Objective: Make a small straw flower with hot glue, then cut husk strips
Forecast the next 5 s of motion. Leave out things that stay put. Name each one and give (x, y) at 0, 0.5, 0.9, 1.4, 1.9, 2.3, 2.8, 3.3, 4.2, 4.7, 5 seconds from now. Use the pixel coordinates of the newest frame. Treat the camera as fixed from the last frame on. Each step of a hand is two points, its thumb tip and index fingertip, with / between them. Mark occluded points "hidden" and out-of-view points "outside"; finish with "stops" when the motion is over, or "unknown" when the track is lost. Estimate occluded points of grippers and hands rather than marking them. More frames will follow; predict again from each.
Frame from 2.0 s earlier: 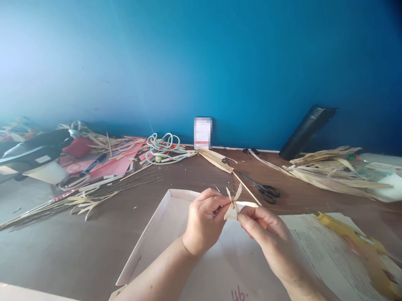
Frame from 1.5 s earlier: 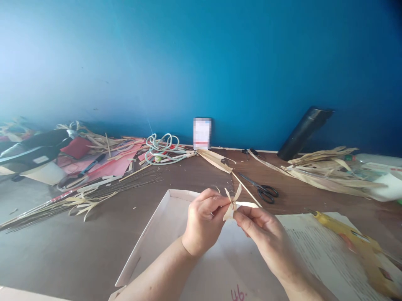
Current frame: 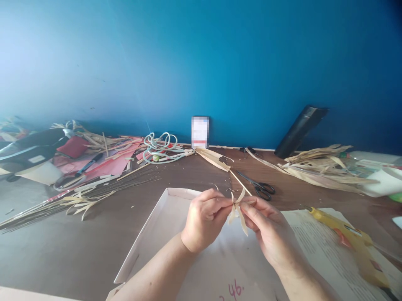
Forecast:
small five-petal straw flower on a stem: (237, 205) (228, 197) (233, 203) (236, 204) (240, 208) (242, 207) (245, 200) (240, 203) stops
left hand: (229, 204)/(236, 204) (230, 199)/(229, 201) (234, 204)/(235, 204) (235, 208)/(239, 203) (233, 211)/(243, 203) (238, 213)/(243, 202) (240, 211)/(232, 189) (235, 207)/(236, 207) stops
right hand: (243, 202)/(239, 208) (243, 200)/(241, 189) (236, 205)/(230, 202) (238, 208)/(231, 202) (238, 210)/(233, 206) (240, 212)/(233, 206) (240, 208)/(237, 205) (236, 210)/(230, 207) (235, 213)/(230, 206) (237, 213)/(232, 207) (236, 214)/(232, 208)

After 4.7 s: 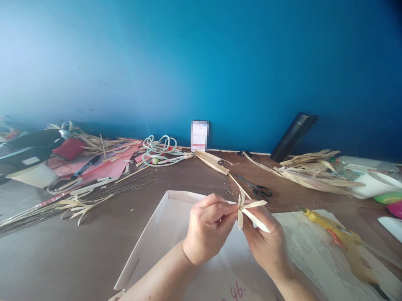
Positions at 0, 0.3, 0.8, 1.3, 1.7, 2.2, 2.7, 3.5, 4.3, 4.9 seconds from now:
small five-petal straw flower on a stem: (241, 207) (241, 207) (240, 204) (243, 194) (246, 192) (245, 191) (244, 191) (242, 190) (236, 195) (235, 196)
left hand: (236, 209)/(241, 211) (235, 209)/(240, 210) (236, 209)/(238, 204) (232, 207)/(235, 199) (227, 200)/(232, 195) (228, 201)/(232, 203) (230, 204)/(230, 210) (227, 203)/(234, 209) (232, 205)/(233, 202) (228, 204)/(234, 204)
right hand: (239, 215)/(234, 209) (237, 215)/(234, 210) (238, 214)/(236, 211) (238, 207)/(237, 205) (241, 201)/(240, 203) (240, 201)/(237, 200) (241, 201)/(236, 198) (238, 202)/(236, 203) (232, 208)/(231, 206) (233, 209)/(230, 207)

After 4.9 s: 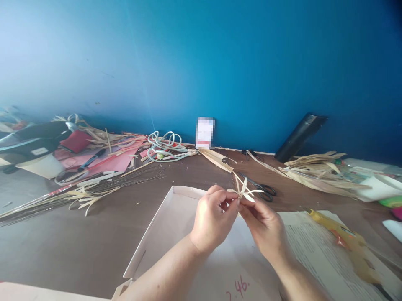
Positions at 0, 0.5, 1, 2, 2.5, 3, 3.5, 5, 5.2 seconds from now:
small five-petal straw flower on a stem: (242, 193) (243, 195) (243, 193) (247, 198) (242, 194) (233, 172) (216, 155) stops
left hand: (235, 201)/(240, 201) (235, 200)/(241, 202) (234, 199)/(240, 198) (235, 203)/(244, 198) (232, 198)/(234, 204) (226, 178)/(232, 180) (213, 158)/(216, 158) (215, 162)/(218, 162) (215, 162)/(218, 163)
right hand: (239, 206)/(236, 204) (240, 205)/(237, 203) (239, 206)/(238, 200) (245, 204)/(245, 200) (243, 201)/(240, 196) (237, 175)/(232, 179) (220, 156)/(216, 157) (221, 161)/(218, 161) (221, 160)/(218, 161)

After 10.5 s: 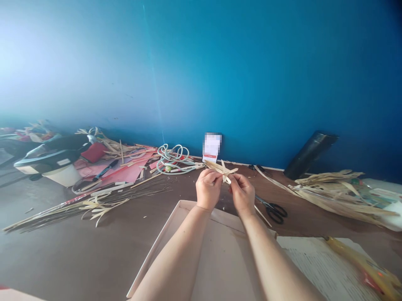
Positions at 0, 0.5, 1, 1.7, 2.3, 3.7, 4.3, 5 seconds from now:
left hand: (221, 175)/(224, 177) (217, 174)/(221, 175) (216, 174)/(220, 176) (216, 174)/(219, 176) (219, 176)/(222, 177) (228, 181)/(229, 180) (225, 181)/(229, 180) (219, 176)/(223, 176)
right hand: (230, 174)/(229, 180) (230, 174)/(225, 183) (219, 179)/(224, 188) (218, 181)/(220, 188) (237, 171)/(232, 174) (233, 172)/(233, 175) (235, 171)/(236, 175) (225, 178)/(223, 187)

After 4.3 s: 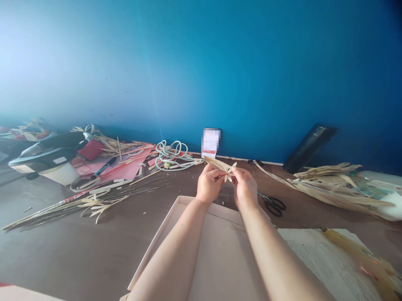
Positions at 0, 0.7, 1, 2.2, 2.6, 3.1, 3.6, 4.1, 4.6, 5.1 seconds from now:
small five-petal straw flower on a stem: (228, 173) (223, 168) (222, 167) (223, 166) (237, 160) (237, 160) (224, 154) (225, 161) (201, 162) (203, 163)
left hand: (224, 176)/(227, 175) (218, 172)/(221, 171) (219, 171)/(221, 171) (222, 171)/(221, 168) (223, 172)/(224, 170) (227, 180)/(228, 182) (222, 174)/(223, 176) (209, 161)/(210, 162) (196, 163)/(196, 164) (198, 166)/(199, 168)
right hand: (233, 166)/(234, 170) (223, 173)/(222, 182) (226, 174)/(225, 183) (220, 174)/(219, 172) (231, 168)/(229, 167) (230, 168)/(229, 167) (233, 166)/(228, 168) (225, 173)/(224, 175) (217, 177)/(236, 158) (228, 174)/(234, 162)

